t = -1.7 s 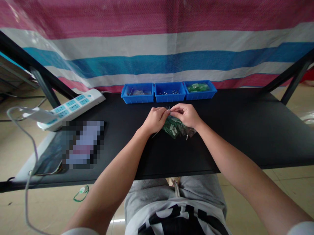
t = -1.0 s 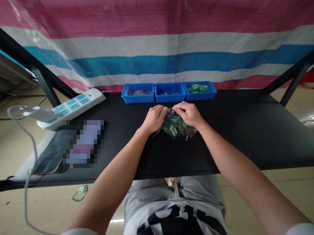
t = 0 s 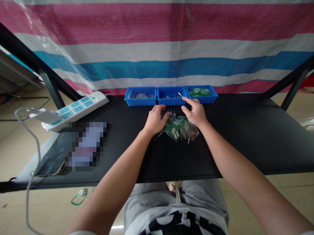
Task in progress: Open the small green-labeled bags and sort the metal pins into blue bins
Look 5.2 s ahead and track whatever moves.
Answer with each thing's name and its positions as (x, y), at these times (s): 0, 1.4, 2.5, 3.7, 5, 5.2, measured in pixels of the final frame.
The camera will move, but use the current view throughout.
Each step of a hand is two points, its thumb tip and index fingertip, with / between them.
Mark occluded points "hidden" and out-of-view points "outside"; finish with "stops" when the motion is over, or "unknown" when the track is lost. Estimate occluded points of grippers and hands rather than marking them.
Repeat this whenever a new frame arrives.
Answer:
left hand: (168, 113)/(166, 108) (169, 117)/(169, 115) (168, 115)/(168, 112) (170, 111)/(169, 118) (170, 118)/(170, 114) (169, 117)/(170, 114)
right hand: (183, 106)/(180, 98) (174, 116)/(174, 116) (181, 115)/(178, 113) (175, 112)/(175, 113) (181, 107)/(184, 95) (182, 108)/(180, 108)

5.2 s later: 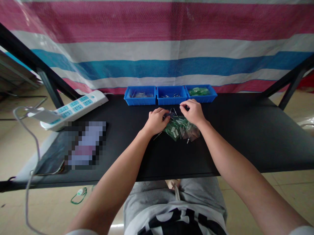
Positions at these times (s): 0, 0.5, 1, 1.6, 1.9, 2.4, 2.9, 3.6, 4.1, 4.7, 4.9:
small metal pin: hidden hidden hidden hidden (172, 112) (172, 112) (173, 113) (182, 96) hidden hidden hidden
left hand: (169, 117)/(170, 114) (169, 118)/(170, 116) (168, 113)/(169, 110) (167, 111)/(167, 115) (167, 112)/(167, 114) (169, 112)/(168, 118) (168, 114)/(169, 114) (163, 115)/(164, 106) (164, 116)/(166, 108) (178, 124)/(175, 112) (179, 125)/(174, 114)
right hand: (181, 107)/(179, 107) (178, 113)/(177, 114) (179, 110)/(179, 113) (174, 112)/(174, 115) (173, 113)/(175, 117) (173, 115)/(174, 114) (174, 117)/(176, 116) (184, 106)/(183, 98) (182, 109)/(183, 96) (181, 112)/(178, 112) (180, 113)/(178, 112)

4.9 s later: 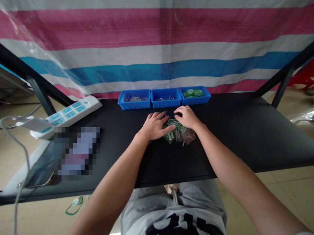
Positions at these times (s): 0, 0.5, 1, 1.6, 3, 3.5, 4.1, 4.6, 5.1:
small metal pin: hidden hidden hidden hidden (167, 115) (169, 116) (167, 115) (172, 103) hidden
left hand: (174, 127)/(170, 117) (172, 123)/(170, 122) (170, 124)/(171, 121) (169, 121)/(170, 118) (162, 113)/(163, 118) (165, 116)/(166, 116) (163, 115)/(165, 115) (163, 117)/(162, 111) (163, 119)/(163, 113)
right hand: (175, 115)/(173, 115) (173, 116)/(171, 115) (171, 117)/(170, 118) (174, 119)/(172, 120) (169, 113)/(170, 117) (170, 115)/(170, 118) (169, 118)/(168, 117) (176, 110)/(174, 107) (178, 111)/(177, 99)

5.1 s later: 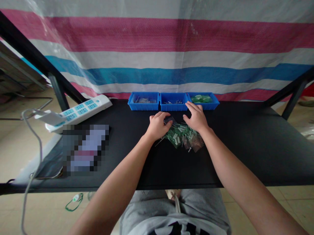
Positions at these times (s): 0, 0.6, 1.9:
left hand: (171, 122)/(170, 116) (161, 120)/(165, 116) (165, 120)/(165, 122)
right hand: (185, 115)/(185, 103) (188, 114)/(187, 115) (181, 120)/(181, 120)

